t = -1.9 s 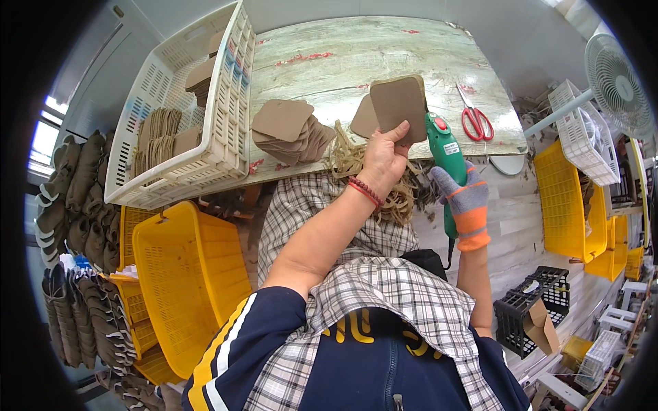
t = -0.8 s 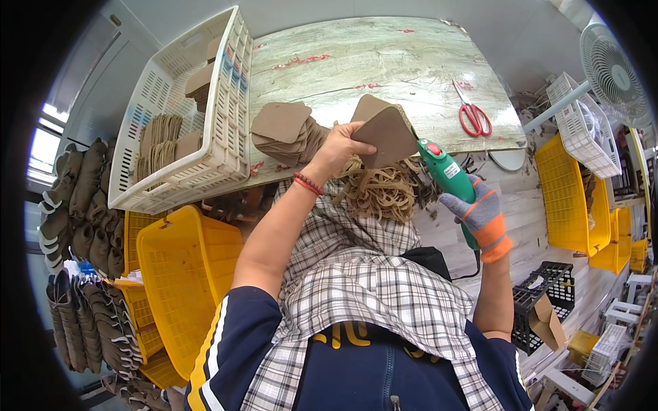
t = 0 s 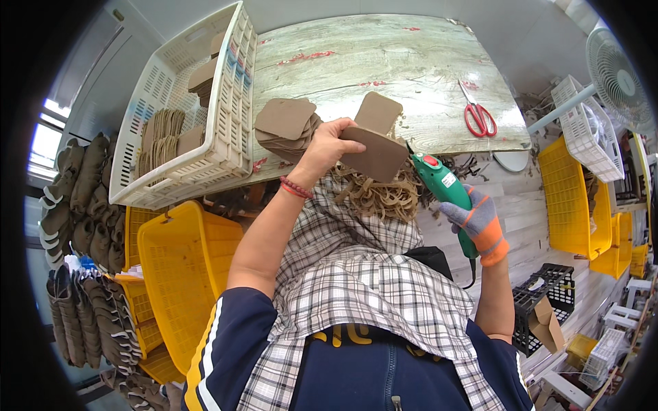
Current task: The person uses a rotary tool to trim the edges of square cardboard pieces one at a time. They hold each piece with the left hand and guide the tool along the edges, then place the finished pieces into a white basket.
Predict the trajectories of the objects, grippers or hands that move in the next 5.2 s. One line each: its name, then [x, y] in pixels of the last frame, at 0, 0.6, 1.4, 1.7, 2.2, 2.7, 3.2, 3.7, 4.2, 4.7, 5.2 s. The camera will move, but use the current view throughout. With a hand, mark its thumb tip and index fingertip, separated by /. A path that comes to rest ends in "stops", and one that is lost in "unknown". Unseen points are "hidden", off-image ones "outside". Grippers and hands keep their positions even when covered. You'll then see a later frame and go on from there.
green electric cutter: [446, 187] [442, 192] [428, 175] [432, 185] [449, 178] [455, 181] [447, 159] [449, 155] [460, 145] [465, 170] [452, 177]
brown rounded cardboard piece: [374, 154] [374, 155] [380, 175] [355, 152] [319, 132] [285, 114] stops
brown rounded cardboard piece: [378, 113] [378, 113] [378, 113] [378, 113] [378, 113] [390, 118] [376, 83] [390, 89] [410, 117] [397, 122] [398, 154]
left hand: [364, 147]/[364, 138] [368, 142]/[371, 132] [376, 159]/[383, 147] [349, 138]/[354, 127] [311, 91]/[299, 71] [384, 129]/[365, 111] [379, 96]/[375, 87] [393, 99]/[389, 89] [410, 126]/[408, 114] [386, 131]/[389, 116] [386, 160]/[393, 146]
right hand: [440, 206]/[447, 195] [437, 213]/[445, 199] [421, 195]/[429, 180] [424, 205]/[435, 187] [439, 194]/[448, 185] [444, 195]/[454, 190] [434, 175]/[447, 167] [435, 170]/[447, 163] [446, 159]/[457, 154] [455, 190]/[465, 180] [442, 196]/[455, 183]

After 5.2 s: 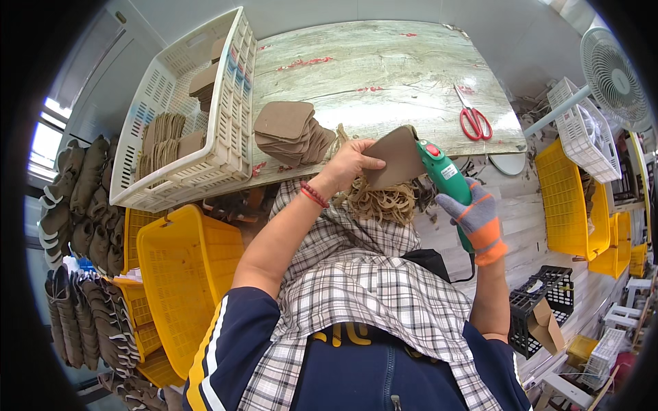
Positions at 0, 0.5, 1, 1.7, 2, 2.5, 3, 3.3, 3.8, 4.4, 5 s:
green electric cutter: [447, 179] [444, 186] [438, 196] [429, 187] [446, 193] [440, 193] [451, 170] [451, 176] [455, 174] [429, 188] [420, 194]
brown rounded cardboard piece: [394, 157] [372, 156] [374, 165] [387, 192] [378, 164] [382, 166] [381, 132] [383, 126] [383, 136] [368, 239] [337, 234]
left hand: [383, 163]/[389, 150] [364, 146]/[364, 138] [372, 151]/[374, 146] [392, 178]/[394, 172] [378, 150]/[380, 145] [382, 153]/[384, 148] [372, 127]/[369, 121] [378, 133]/[376, 126] [376, 141]/[377, 123] [350, 238]/[355, 215] [341, 226]/[343, 212]
right hand: [438, 198]/[450, 185] [437, 206]/[445, 195] [433, 216]/[442, 202] [424, 209]/[432, 193] [441, 213]/[450, 198] [435, 216]/[447, 196] [441, 187]/[450, 178] [440, 191]/[451, 183] [442, 189]/[456, 180] [419, 206]/[432, 193] [410, 215]/[426, 198]

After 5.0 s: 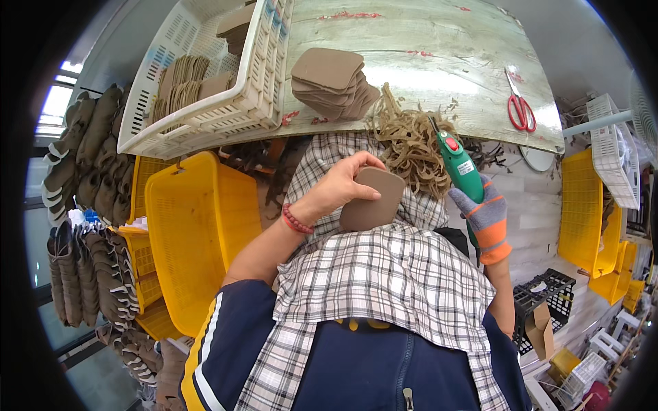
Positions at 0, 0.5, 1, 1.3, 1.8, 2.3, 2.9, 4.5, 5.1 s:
green electric cutter: [463, 173] [442, 196] [440, 198] [440, 200] [434, 196] [448, 187] [437, 187] [449, 69] [449, 69]
brown rounded cardboard piece: [372, 199] [370, 177] [374, 180] [362, 181] [356, 179] [362, 157] [371, 162] [331, 76] [343, 89]
left hand: [377, 192]/[380, 177] [369, 165]/[372, 157] [383, 165]/[387, 160] [380, 170]/[385, 159] [376, 169]/[400, 125] [360, 135]/[361, 131] [378, 144]/[380, 141] [318, 66]/[313, 71] [332, 86]/[331, 83]
right hand: [450, 192]/[466, 177] [434, 222]/[451, 191] [432, 226]/[452, 190] [434, 229]/[453, 190] [429, 228]/[443, 188] [437, 214]/[455, 188] [429, 213]/[448, 182] [435, 72]/[458, 62] [379, 70]/[375, 80]

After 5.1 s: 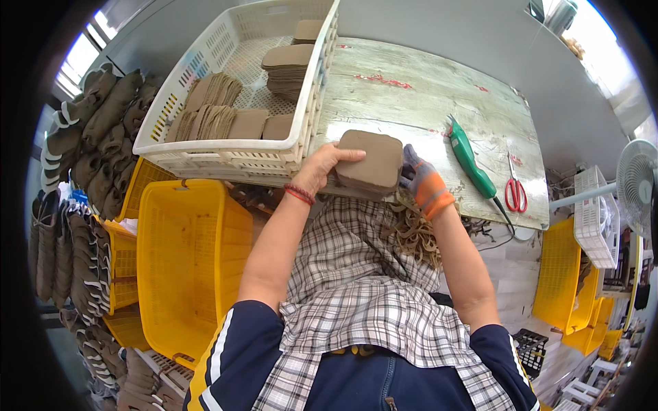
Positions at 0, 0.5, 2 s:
brown rounded cardboard piece: [369, 157] [362, 185] hidden
stack of brown cardboard pieces: [368, 166] [365, 158] [376, 152]
left hand: [363, 155]/[358, 149] [361, 195]/[344, 133] [377, 165]/[380, 122]
right hand: [406, 147]/[397, 153] [376, 199]/[415, 131] [399, 180]/[399, 138]

